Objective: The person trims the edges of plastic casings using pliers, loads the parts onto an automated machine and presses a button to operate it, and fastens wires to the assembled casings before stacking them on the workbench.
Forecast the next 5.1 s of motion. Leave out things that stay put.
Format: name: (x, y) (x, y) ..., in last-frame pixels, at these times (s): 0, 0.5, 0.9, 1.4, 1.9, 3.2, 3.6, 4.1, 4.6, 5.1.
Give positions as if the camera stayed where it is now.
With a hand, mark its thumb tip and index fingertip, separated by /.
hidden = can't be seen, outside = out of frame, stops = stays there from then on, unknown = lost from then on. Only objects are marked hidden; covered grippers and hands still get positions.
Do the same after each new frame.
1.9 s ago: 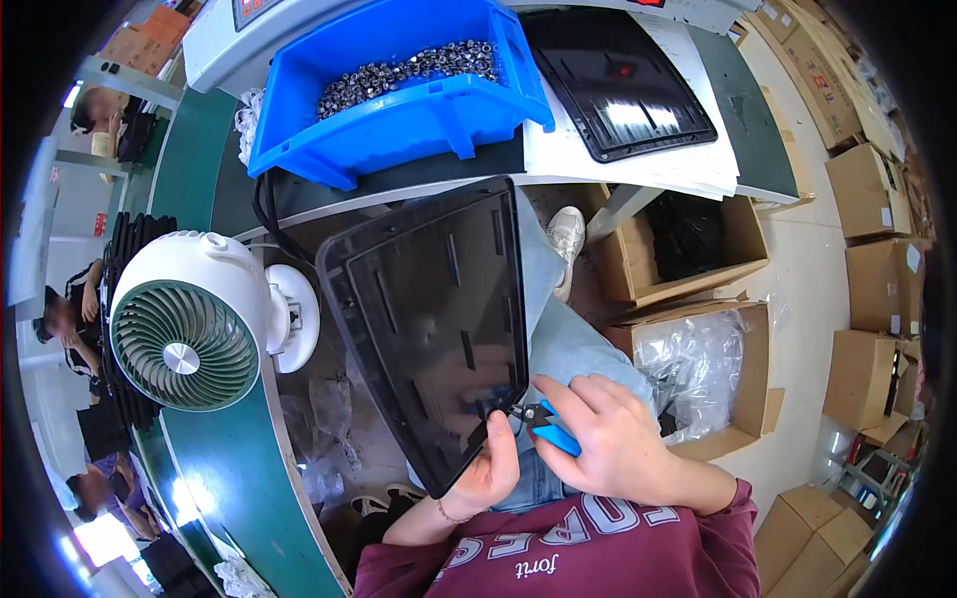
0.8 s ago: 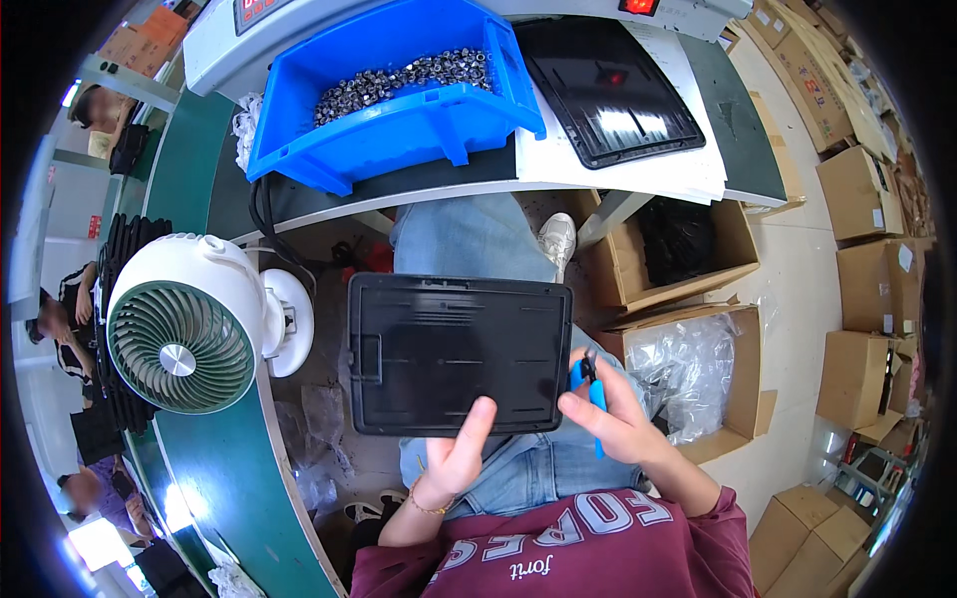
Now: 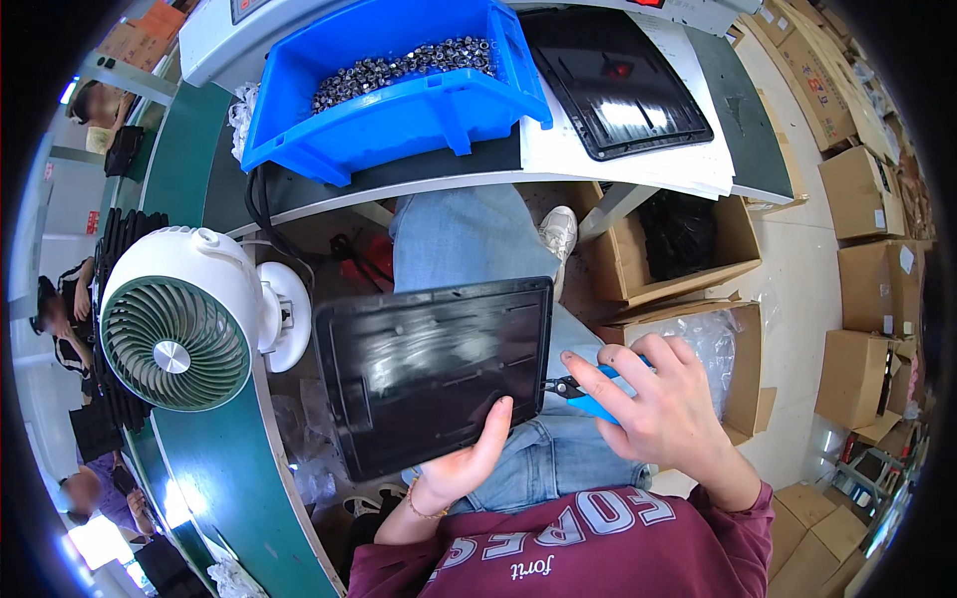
blue-handled cutting pliers: (585, 395) (583, 383) (551, 416) (552, 412) (617, 362) (586, 401) (584, 403) (555, 422) (542, 425) (593, 344)
black plastic casing: (438, 374) (406, 367) (402, 387) (428, 413) (454, 349) (467, 330) (484, 327) (412, 333) (436, 343) (424, 344)
left hand: (505, 403)/(491, 374) (483, 396)/(431, 355) (480, 403)/(478, 359) (504, 409)/(500, 377) (473, 427)/(434, 355) (486, 427)/(457, 381) (493, 429)/(469, 381) (476, 419)/(447, 382) (491, 423)/(486, 395) (429, 439)/(412, 427)
right hand: (607, 403)/(577, 360) (604, 393)/(578, 349) (560, 431)/(541, 374) (563, 424)/(543, 374) (588, 388)/(585, 351) (600, 413)/(574, 358) (610, 407)/(589, 367) (554, 439)/(548, 380) (547, 436)/(538, 384) (602, 340)/(599, 311)

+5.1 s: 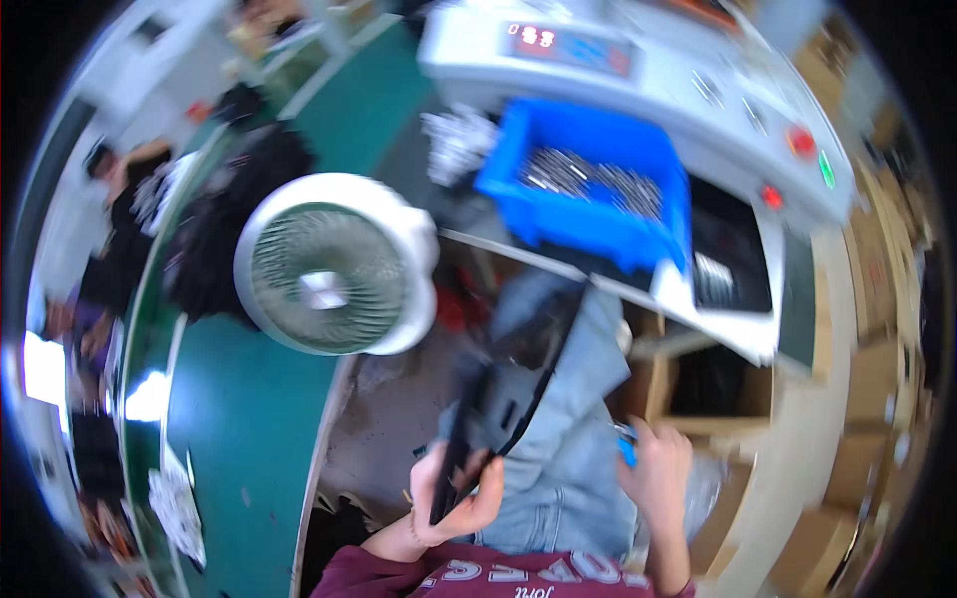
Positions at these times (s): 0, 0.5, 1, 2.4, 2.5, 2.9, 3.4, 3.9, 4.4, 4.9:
blue-handled cutting pliers: (625, 444) (614, 420) (707, 429) (647, 494) (620, 496) (590, 481) (593, 478) (617, 475) (573, 484) (603, 484)
black plastic casing: (505, 392) (163, 357) (190, 366) stops
black plastic casing: (728, 251) (728, 251) (728, 251) (507, 379) (488, 389) (476, 417) (496, 437) (500, 383) (512, 397) (518, 385)
left hand: (484, 466)/(479, 451) (151, 397)/(149, 402) (151, 372)/(135, 378) (558, 426)/(572, 400) (554, 437)/(555, 397) (561, 443)/(571, 410) (565, 445)/(574, 428) (517, 424)/(533, 386) (536, 443)/(578, 414) (550, 449)/(542, 404)
right hand: (633, 443)/(640, 420) (602, 431)/(608, 400) (697, 403)/(707, 400) (624, 504)/(666, 466) (608, 501)/(638, 465) (581, 496)/(604, 446) (596, 496)/(602, 453) (602, 487)/(623, 437) (567, 498)/(587, 449) (595, 490)/(611, 459)

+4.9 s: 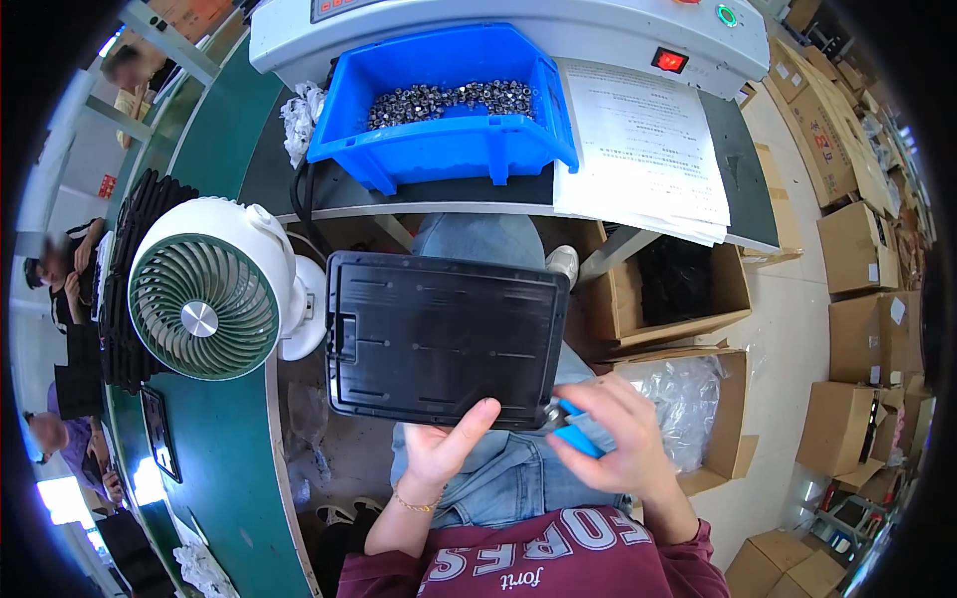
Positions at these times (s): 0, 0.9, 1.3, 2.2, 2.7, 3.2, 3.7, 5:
blue-handled cutting pliers: (567, 425) (570, 413) (568, 415) (605, 389) (596, 383) (634, 364) (591, 380) (553, 423)
black plastic casing: (444, 341) (432, 359) (436, 365) (442, 343) (453, 365) (430, 313) (495, 318) (505, 325)
left hand: (489, 403)/(464, 355) (487, 397)/(494, 360) (494, 404)/(495, 377) (488, 404)/(462, 367) (504, 420)/(498, 397) (449, 384)/(417, 345) (483, 444)/(461, 358) (505, 407)/(509, 380)
right hand: (561, 432)/(565, 395) (583, 426)/(568, 372) (586, 431)/(566, 380) (614, 402)/(608, 350) (615, 397)/(604, 354) (618, 367)/(624, 360) (552, 399)/(558, 379) (567, 439)/(578, 410)

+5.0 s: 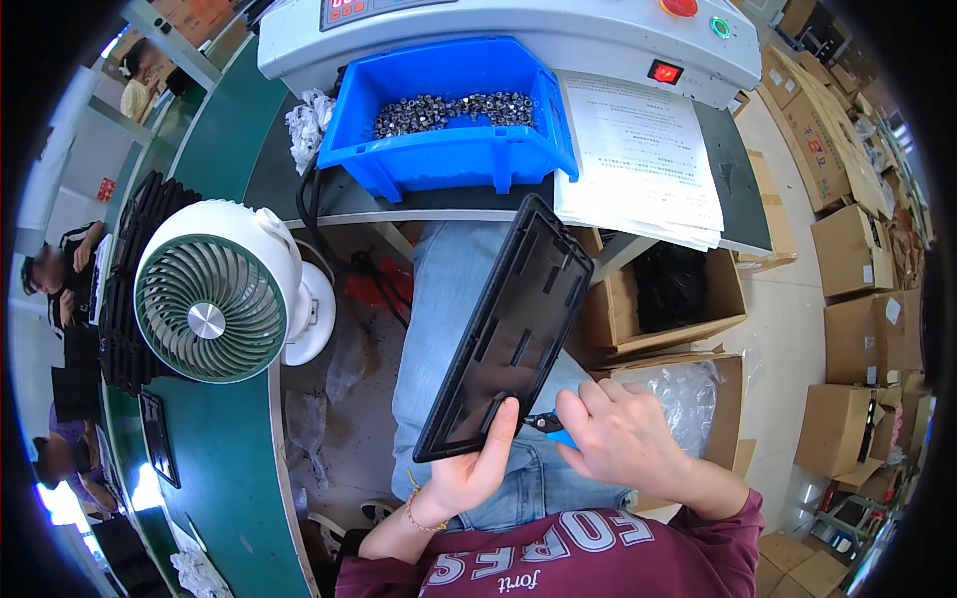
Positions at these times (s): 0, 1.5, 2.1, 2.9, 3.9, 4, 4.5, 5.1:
blue-handled cutting pliers: (555, 426) (606, 399) (587, 398) (591, 418) (602, 376) (619, 360) (625, 384) (571, 417)
black plastic casing: (508, 329) (433, 346) (448, 374) (410, 368) (419, 388) (435, 373) (498, 321) (480, 306)
left hand: (508, 410)/(513, 382) (476, 409)/(447, 366) (497, 423)/(485, 391) (472, 415)/(421, 372) (495, 423)/(489, 401) (486, 425)/(443, 380) (498, 454)/(460, 365) (483, 415)/(428, 365)
right hand: (569, 442)/(579, 412) (603, 415)/(605, 358) (597, 413)/(588, 365) (599, 430)/(590, 378) (606, 394)/(598, 357) (625, 372)/(628, 345) (574, 411)/(602, 387) (589, 428)/(581, 391)

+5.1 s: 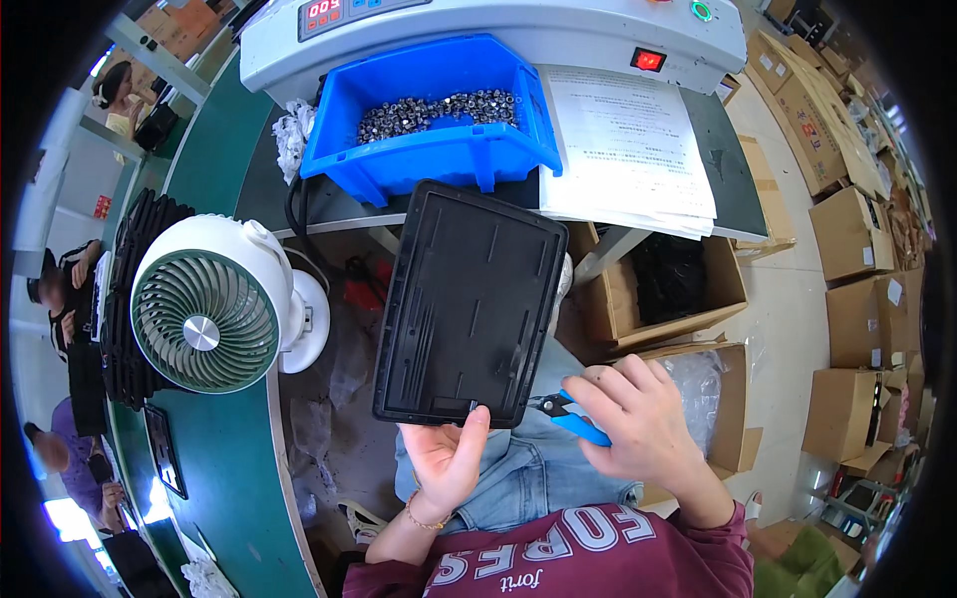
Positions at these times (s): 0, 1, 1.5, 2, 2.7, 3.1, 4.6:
blue-handled cutting pliers: (568, 414) (590, 380) (551, 424) (545, 417) (646, 358) (630, 344) (669, 386)
black plastic casing: (471, 306) (441, 322) (401, 339) (424, 346) (482, 338) (416, 301) (520, 347)
left hand: (480, 416)/(422, 368) (463, 406)/(428, 370) (482, 415)/(430, 376) (498, 414)/(485, 378) (462, 401)/(447, 383) (394, 384)/(342, 348) (504, 417)/(399, 359)
right hand: (588, 424)/(577, 387) (600, 388)/(587, 355) (555, 437)/(548, 391) (556, 427)/(546, 390) (619, 361)/(630, 347) (616, 358)/(631, 332) (609, 379)/(644, 374)

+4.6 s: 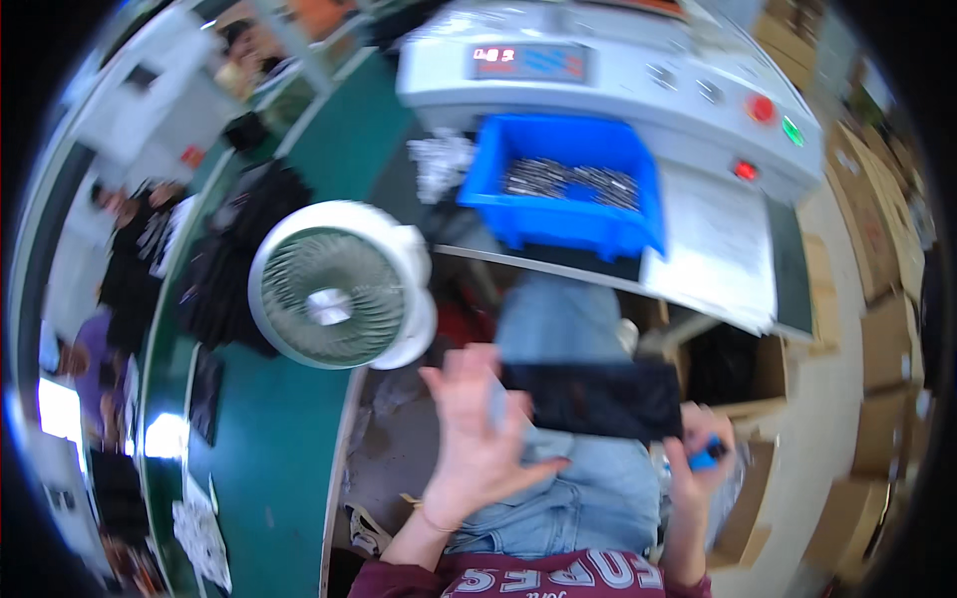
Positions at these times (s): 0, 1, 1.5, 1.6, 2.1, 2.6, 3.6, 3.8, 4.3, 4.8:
blue-handled cutting pliers: (706, 454) (668, 422) (671, 547) (644, 557) (622, 528) (633, 535) (756, 419) (715, 430) (634, 486) (715, 442)
black plastic casing: (588, 399) (200, 388) hidden hidden hidden hidden (216, 402) stops
black plastic casing: hidden hidden (657, 516) (649, 522) (634, 518) (640, 527) (568, 415) (540, 401) (508, 399) (642, 385)
left hand: (564, 455)/(511, 382) (213, 410)/(162, 382) (241, 341)/(216, 300) (227, 326)/(206, 292) (202, 349)/(184, 329) (482, 582)/(383, 441) (609, 473)/(635, 442) (579, 474)/(606, 430) (549, 445)/(567, 401) (563, 539)/(604, 511)
right hand: (658, 440)/(687, 440) (645, 441)/(639, 407) (678, 539)/(678, 542) (650, 545)/(649, 546) (635, 531)/(630, 528) (649, 537)/(641, 536) (705, 425)/(750, 383) (661, 455)/(713, 390) (615, 482)/(636, 434) (685, 444)/(705, 410)

